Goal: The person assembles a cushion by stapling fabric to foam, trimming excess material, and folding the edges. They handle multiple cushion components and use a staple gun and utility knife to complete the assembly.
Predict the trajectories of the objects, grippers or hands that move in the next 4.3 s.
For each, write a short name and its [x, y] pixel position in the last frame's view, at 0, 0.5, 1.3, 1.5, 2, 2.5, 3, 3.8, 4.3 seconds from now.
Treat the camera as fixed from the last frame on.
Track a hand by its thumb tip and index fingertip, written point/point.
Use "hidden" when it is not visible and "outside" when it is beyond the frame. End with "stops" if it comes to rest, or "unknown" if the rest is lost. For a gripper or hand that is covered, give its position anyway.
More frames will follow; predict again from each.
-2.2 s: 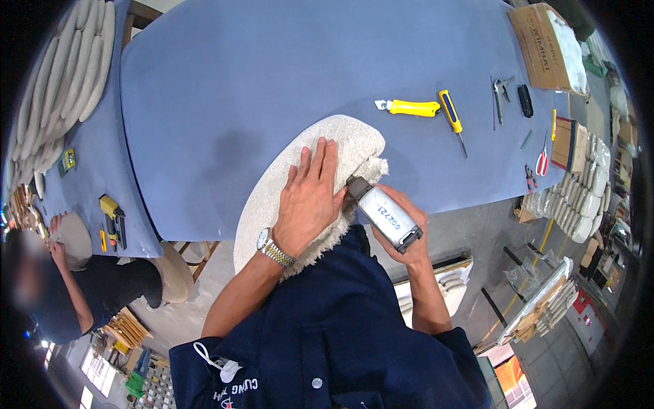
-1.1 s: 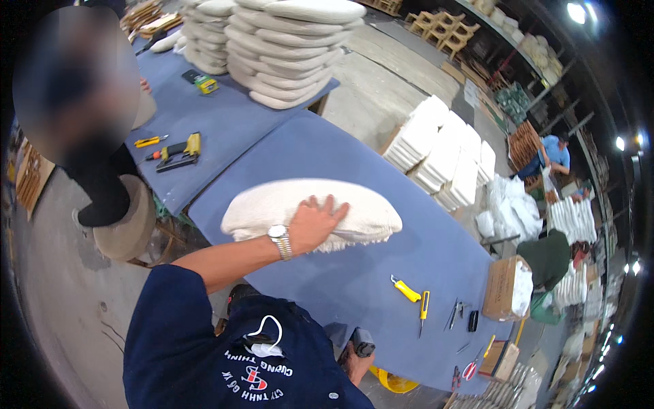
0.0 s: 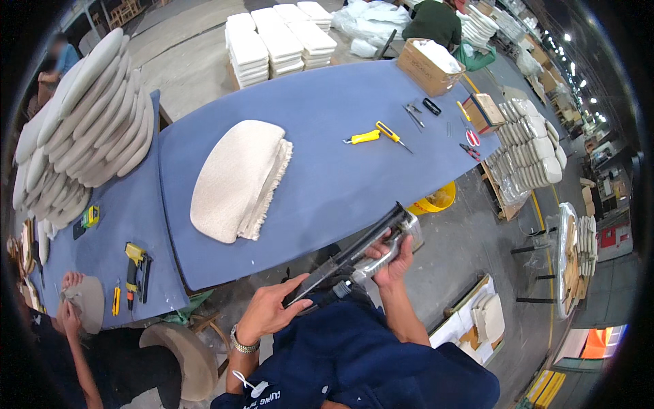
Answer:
silver pneumatic staple gun: [368, 256] [454, 252] [487, 293] [494, 274] [473, 204] [438, 214] [370, 204] [362, 188] [401, 147]
strip of staples: [449, 129] [449, 129] [445, 132] [448, 135] [477, 175] [453, 197] hidden hidden hidden
left hand: [311, 305]/[305, 276] [449, 239]/[448, 207] [445, 140]/[438, 129] [444, 145]/[441, 135] [465, 181]/[468, 174] [440, 208]/[441, 199] [367, 215]/[364, 195] [346, 212]/[329, 190] [381, 169]/[361, 151]
right hand: [415, 237]/[392, 226] [493, 258]/[486, 244] [513, 309]/[512, 295] [520, 281]/[516, 268] [504, 199]/[495, 190] [461, 206]/[447, 205] [394, 184]/[369, 191] [374, 177]/[352, 179] [399, 149]/[386, 140]

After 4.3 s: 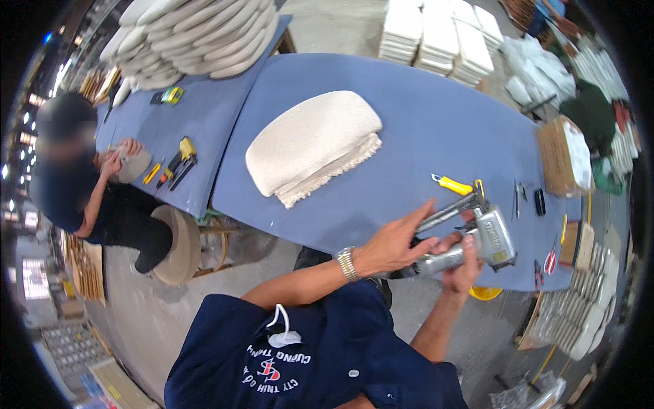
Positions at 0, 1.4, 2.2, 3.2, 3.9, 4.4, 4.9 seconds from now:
cream fabric-covered cushion: [314, 147] [322, 228] [331, 219] [337, 202] stops
silver pneumatic staple gun: [470, 235] [407, 209] [407, 209] [403, 221] [401, 230] [403, 233] [395, 229]
left hand: [433, 242]/[430, 207] [266, 279]/[268, 279] [364, 194]/[359, 165] [368, 211]/[363, 176] [365, 217]/[365, 178] [372, 227]/[376, 180] [356, 222]/[352, 183]
right hand: [465, 238]/[463, 215] [357, 180]/[357, 199] [372, 190]/[363, 201] [395, 229]/[403, 201] [391, 233]/[397, 211] [391, 241]/[395, 214] [384, 232]/[392, 210]

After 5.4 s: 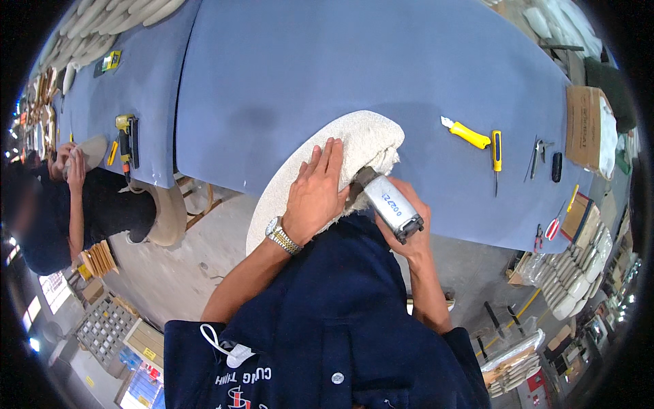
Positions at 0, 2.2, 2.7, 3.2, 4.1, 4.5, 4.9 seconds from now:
cream fabric-covered cushion: [319, 176] [356, 179] [356, 169] [353, 169] [352, 171] [355, 169] [352, 178]
silver pneumatic staple gun: [389, 204] [413, 201] [405, 212] [403, 215] [394, 225] [396, 229] [392, 218]
left hand: [342, 189]/[336, 139] [374, 186]/[372, 139] [356, 188]/[356, 139] [353, 189]/[358, 139] [357, 184]/[360, 140] [353, 186]/[360, 140] [349, 216]/[343, 145]
right hand: [378, 211]/[386, 181] [400, 213]/[411, 180] [393, 215]/[405, 186] [391, 224]/[401, 191] [381, 232]/[391, 198] [383, 236]/[390, 200] [381, 223]/[387, 193]

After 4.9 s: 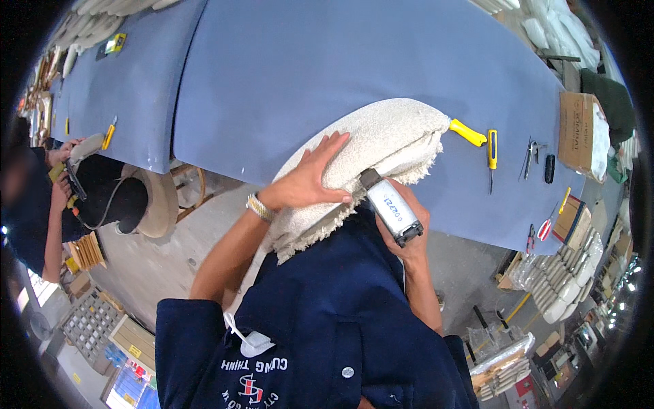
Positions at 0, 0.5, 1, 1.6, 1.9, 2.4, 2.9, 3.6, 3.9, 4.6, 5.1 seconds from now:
cream fabric-covered cushion: [353, 167] [352, 160] [350, 162] [351, 160] [350, 160] [350, 158] [358, 155] [358, 153] [356, 151] [374, 147] [387, 126]
silver pneumatic staple gun: [391, 208] [384, 216] [383, 219] [378, 225] [375, 216] [387, 193] [388, 198] [386, 215] [383, 215] [353, 219] [363, 177]
left hand: [349, 204]/[344, 135] [340, 195]/[337, 144] [338, 196]/[341, 144] [341, 195]/[343, 146] [337, 187]/[345, 141] [323, 143]/[327, 124] [346, 190]/[335, 139] [342, 196]/[335, 144] [343, 196]/[337, 145] [340, 190]/[332, 144] [352, 142]/[356, 122]
right hand: [381, 211]/[388, 182] [375, 219]/[382, 190] [373, 223]/[378, 193] [371, 229]/[375, 198] [363, 225]/[371, 191] [378, 206]/[384, 169] [379, 204]/[385, 173] [376, 223]/[380, 191] [371, 224]/[374, 191] [349, 241]/[356, 197] [362, 195]/[372, 156]

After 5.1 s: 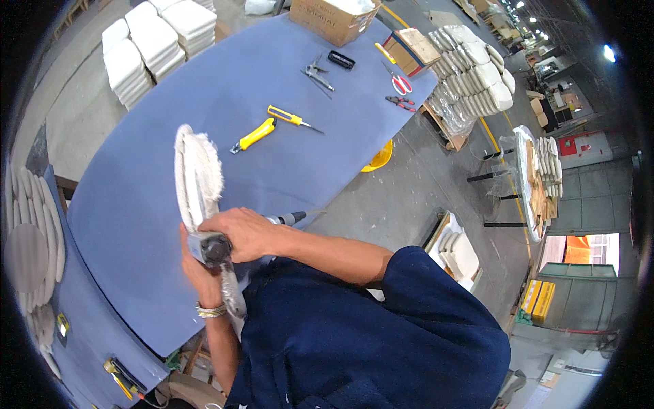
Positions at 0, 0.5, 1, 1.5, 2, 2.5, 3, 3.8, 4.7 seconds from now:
cream fabric-covered cushion: [202, 204] [212, 214] [213, 205] [209, 209] [211, 212] [213, 216] stops
silver pneumatic staple gun: [215, 246] [246, 231] [254, 236] [253, 240] [258, 246] [256, 244] [263, 250] [261, 250] [263, 256]
left hand: [196, 237]/[190, 224] [199, 245]/[183, 227] [235, 253]/[195, 236] [240, 257]/[199, 234] [240, 259]/[199, 234] [252, 264]/[204, 244] [246, 269]/[201, 250] stops
right hand: [228, 255]/[205, 231] [248, 245]/[232, 223] [251, 244]/[233, 222] [257, 252]/[232, 231] [260, 255]/[237, 236] [257, 251]/[233, 234] [264, 258]/[241, 241] [266, 262]/[239, 245] [266, 266]/[243, 250]

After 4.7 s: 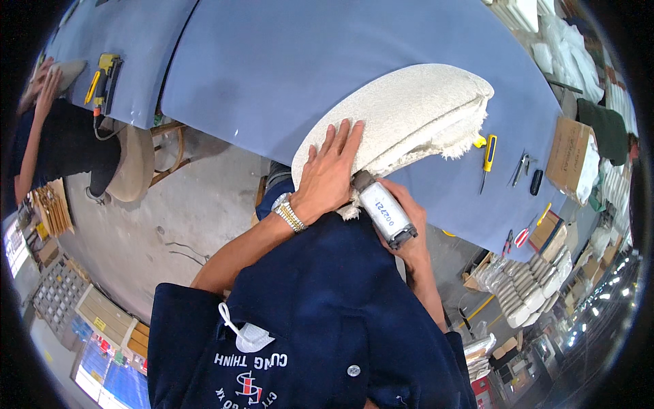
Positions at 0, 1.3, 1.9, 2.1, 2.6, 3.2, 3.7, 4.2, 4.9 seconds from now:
silver pneumatic staple gun: [385, 210] [385, 212] [381, 217] [380, 217] [367, 208] [366, 215] [369, 219] [365, 219] [360, 226]
left hand: [345, 178]/[357, 122] [334, 187]/[336, 131] [338, 185]/[339, 133] [338, 186]/[340, 135] [324, 186]/[319, 133] [322, 186]/[320, 140] [327, 189]/[318, 142] stops
right hand: [373, 215]/[380, 182] [374, 217]/[379, 184] [369, 222]/[375, 191] [369, 222]/[374, 190] [356, 213]/[365, 183] [356, 220]/[362, 188] [358, 222]/[365, 189] [355, 224]/[358, 192] [357, 236]/[359, 201]

